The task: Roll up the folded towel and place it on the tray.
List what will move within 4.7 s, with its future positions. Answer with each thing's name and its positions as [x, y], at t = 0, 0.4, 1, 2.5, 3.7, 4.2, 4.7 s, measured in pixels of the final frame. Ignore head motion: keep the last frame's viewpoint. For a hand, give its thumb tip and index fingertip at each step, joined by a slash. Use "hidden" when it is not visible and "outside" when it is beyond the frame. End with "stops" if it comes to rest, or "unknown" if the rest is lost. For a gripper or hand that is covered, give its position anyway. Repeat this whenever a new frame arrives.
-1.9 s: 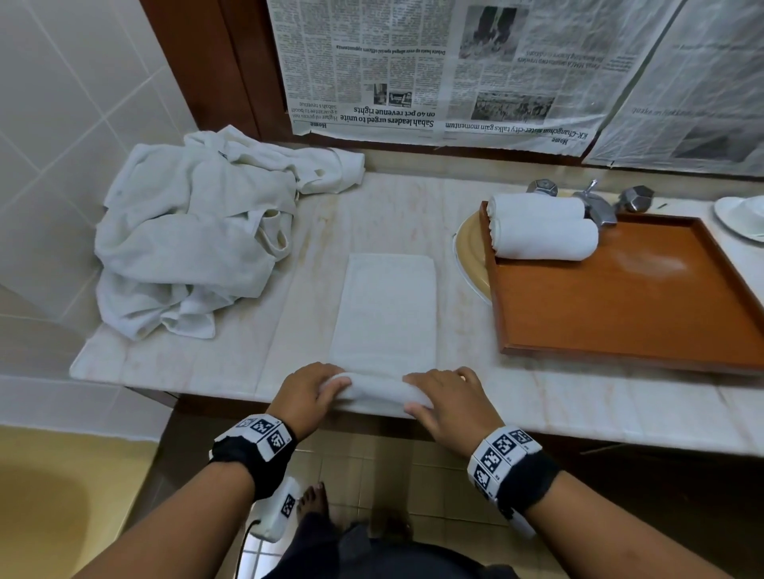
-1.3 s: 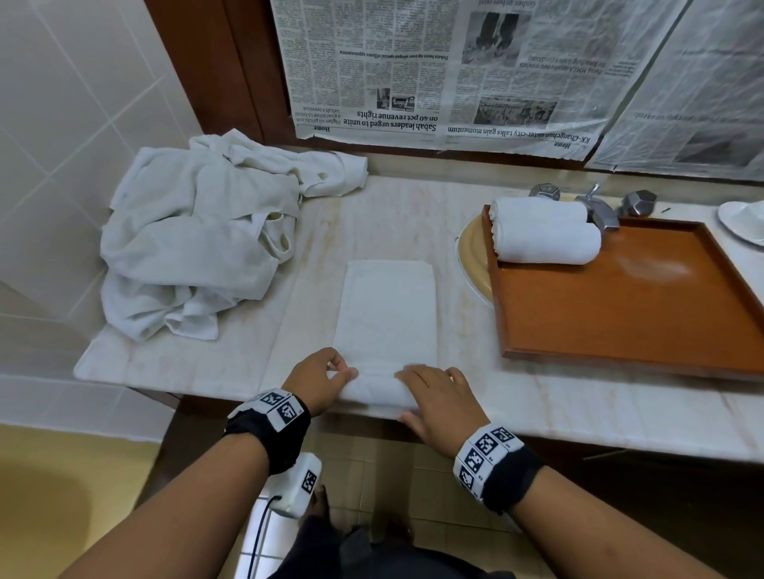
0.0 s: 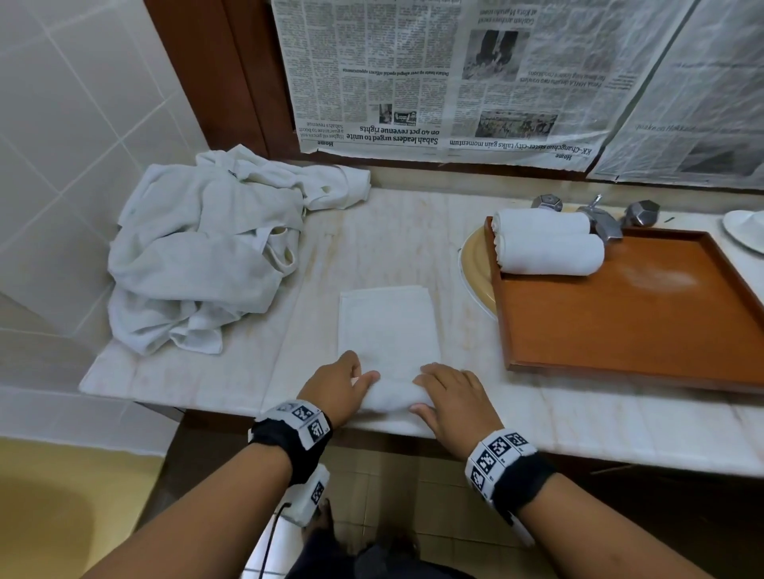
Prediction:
white hand towel: [389, 356] [391, 354] [390, 373] [394, 393] [385, 394] [392, 384] [395, 357]
left hand: [374, 372]/[355, 378] [376, 400]/[360, 383] [375, 370]/[360, 381] [390, 453]/[374, 395] [391, 425]/[379, 383] [400, 425]/[374, 382] [398, 376]/[385, 339]
right hand: [412, 412]/[417, 387] [411, 382]/[414, 372] [415, 419]/[415, 379] [410, 426]/[415, 384] [408, 449]/[405, 391] [412, 432]/[410, 375] [418, 379]/[407, 336]

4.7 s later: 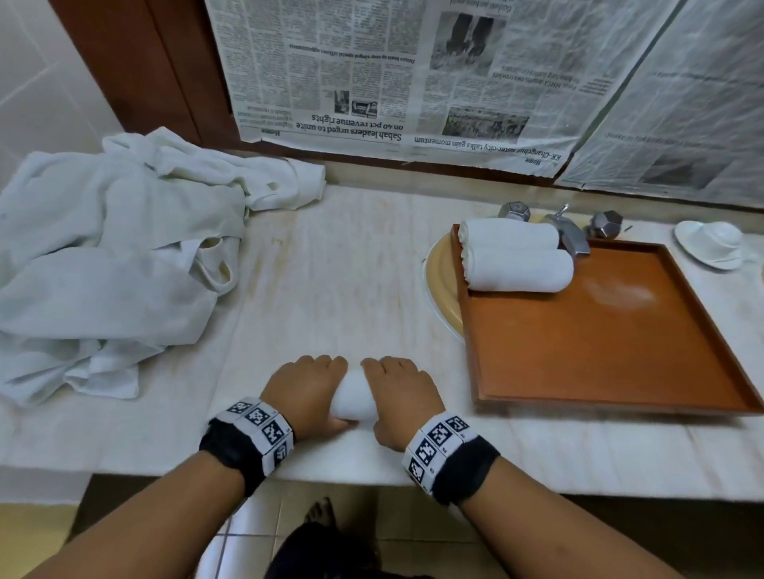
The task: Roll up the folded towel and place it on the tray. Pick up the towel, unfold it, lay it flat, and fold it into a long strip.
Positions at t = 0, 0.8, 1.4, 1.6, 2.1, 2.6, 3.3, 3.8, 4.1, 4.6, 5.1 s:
white hand towel: [353, 394] [417, 316] [530, 316] [536, 311] [538, 301] [538, 304] [535, 303] [534, 301] [536, 301] [540, 303] [513, 307]
left hand: [357, 418]/[343, 372] [403, 340]/[401, 306] [512, 349]/[517, 297] [524, 330]/[510, 292] [507, 331]/[511, 286] [509, 328]/[504, 290] [508, 293]/[495, 276] [503, 295]/[500, 270] [506, 298]/[500, 272] [510, 307]/[497, 268] [399, 296]/[379, 273]
right hand: [380, 419]/[368, 368] [449, 329]/[438, 298] [560, 331]/[545, 294] [555, 331]/[551, 292] [555, 325]/[568, 282] [562, 324]/[570, 286] [559, 300]/[565, 287] [555, 293]/[571, 285] [557, 293]/[570, 287] [565, 292]/[585, 272] [430, 284]/[439, 269]

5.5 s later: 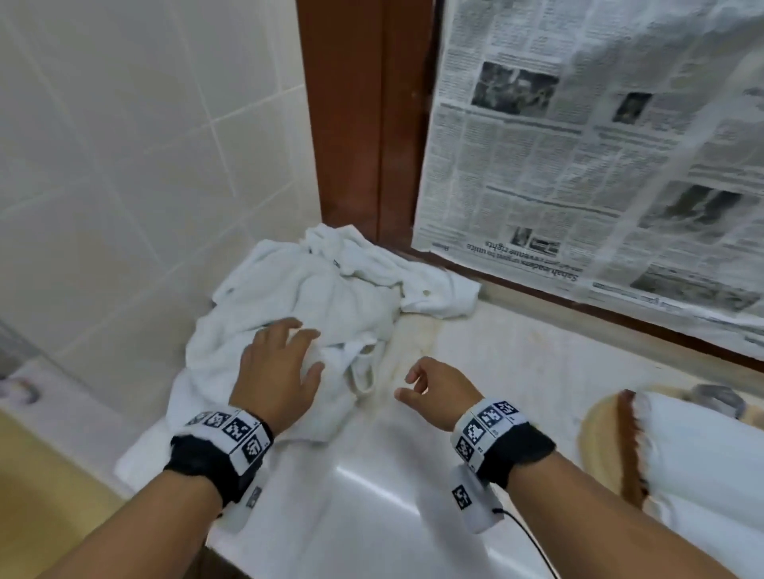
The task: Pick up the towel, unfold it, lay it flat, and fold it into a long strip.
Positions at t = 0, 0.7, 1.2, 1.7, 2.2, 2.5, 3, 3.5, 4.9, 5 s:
white hand towel with small label: [400, 272] [392, 273] [393, 172] hidden outside outside outside [498, 550] [514, 369] [451, 423]
left hand: [324, 365]/[316, 333] [343, 341]/[335, 300] [339, 293]/[314, 227] unknown
right hand: [394, 389]/[409, 382] [445, 288]/[452, 280] [509, 121]/[500, 93] unknown

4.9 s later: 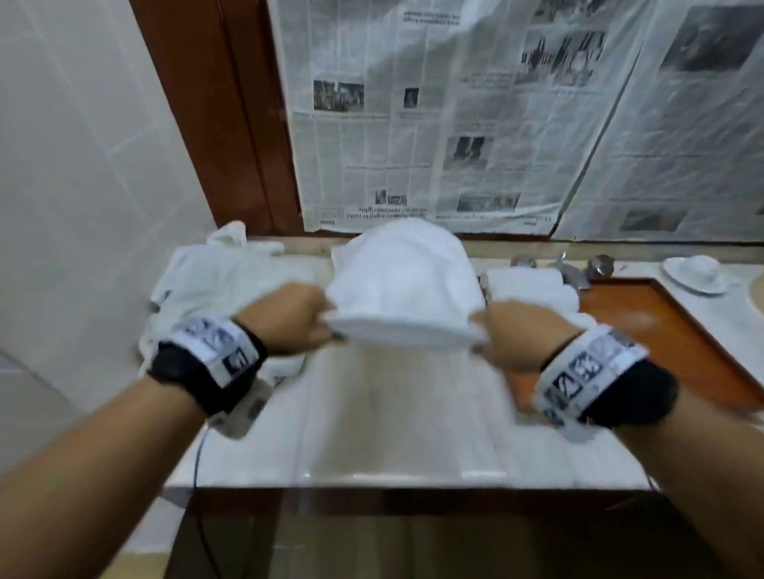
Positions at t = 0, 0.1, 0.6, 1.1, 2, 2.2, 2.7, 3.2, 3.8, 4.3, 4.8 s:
white hand towel with small label: [402, 281] [378, 343] [386, 385] [387, 388] [386, 381] stops
left hand: [351, 338]/[329, 334] [373, 418]/[346, 410] [372, 441]/[366, 415] [362, 391]/[356, 373] [362, 265]/[351, 250] [360, 273]/[352, 258] [339, 270]/[327, 255] [350, 272]/[345, 259] [358, 298]/[355, 285] [355, 308]/[350, 295] [366, 311]/[359, 300]
right hand: [470, 350]/[470, 332] [439, 425]/[450, 387] [446, 442]/[455, 423] [425, 389]/[430, 365] [398, 264]/[410, 251] [407, 270]/[420, 257] [427, 271]/[440, 259] [410, 271]/[420, 258] [398, 305]/[405, 292] [411, 317]/[425, 298] [398, 328]/[409, 308]

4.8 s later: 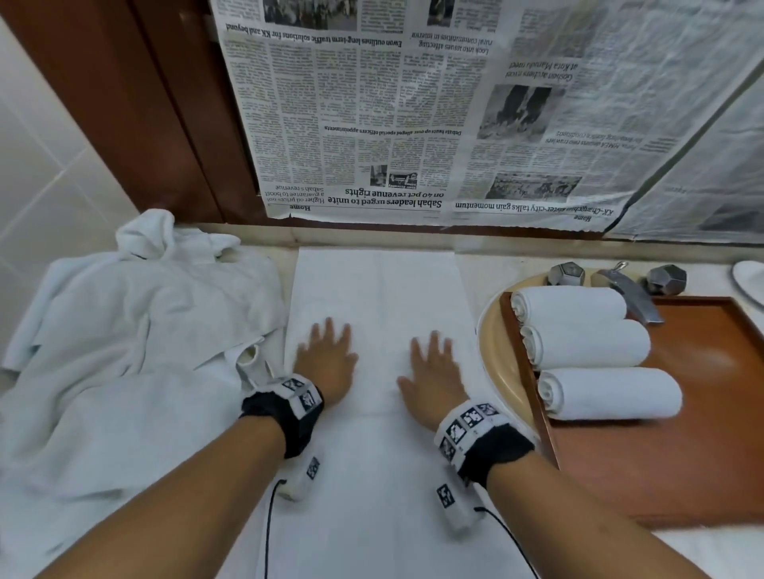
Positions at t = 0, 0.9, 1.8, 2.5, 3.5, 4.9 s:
white hand towel with small label: [380, 400] [380, 400] [380, 400] [380, 400] [380, 400] [383, 450]
left hand: [356, 352]/[346, 329] [403, 489]/[385, 445] outside/[347, 542] [378, 447]/[367, 404] [326, 481]/[317, 430] [364, 443]/[361, 406]
right hand: [401, 378]/[416, 343] [414, 489]/[420, 433] outside/[464, 514] [400, 468]/[406, 409] [458, 491]/[466, 432] [466, 420]/[478, 411]

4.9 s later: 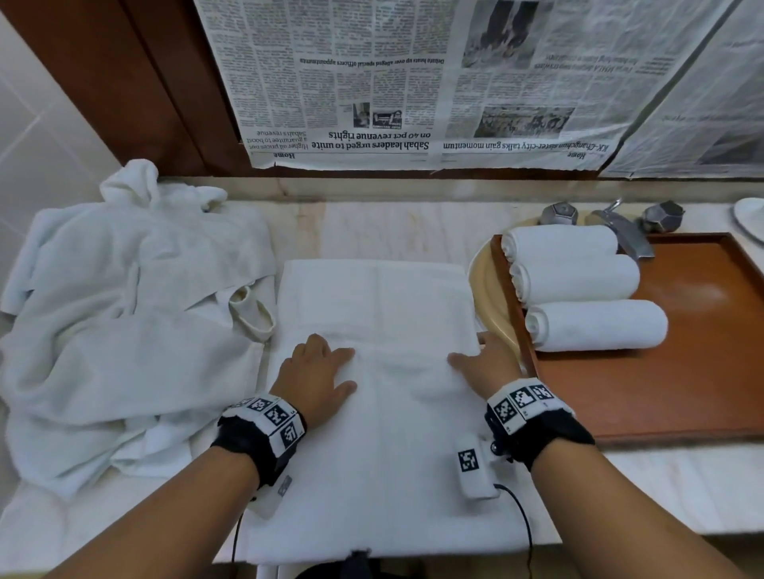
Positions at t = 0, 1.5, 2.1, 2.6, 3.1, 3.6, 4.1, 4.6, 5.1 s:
white hand towel with small label: [382, 400] [382, 422] [380, 418] [375, 426] [380, 427] [374, 434] [353, 442] [353, 450] [365, 427]
left hand: [355, 379]/[352, 348] [341, 342]/[336, 365] [343, 351]/[343, 366] [335, 353]/[337, 367] [342, 444]/[338, 400] [353, 549]/[369, 521] [330, 563]/[293, 572] [256, 567]/[269, 563] [306, 442]/[301, 444]
right hand: [454, 356]/[467, 349] [340, 308]/[339, 302] [359, 278]/[365, 285] [363, 323]/[356, 309] [374, 398]/[361, 332] [391, 435]/[382, 356] [384, 440]/[383, 356] [389, 431]/[379, 349] [394, 422]/[353, 338]

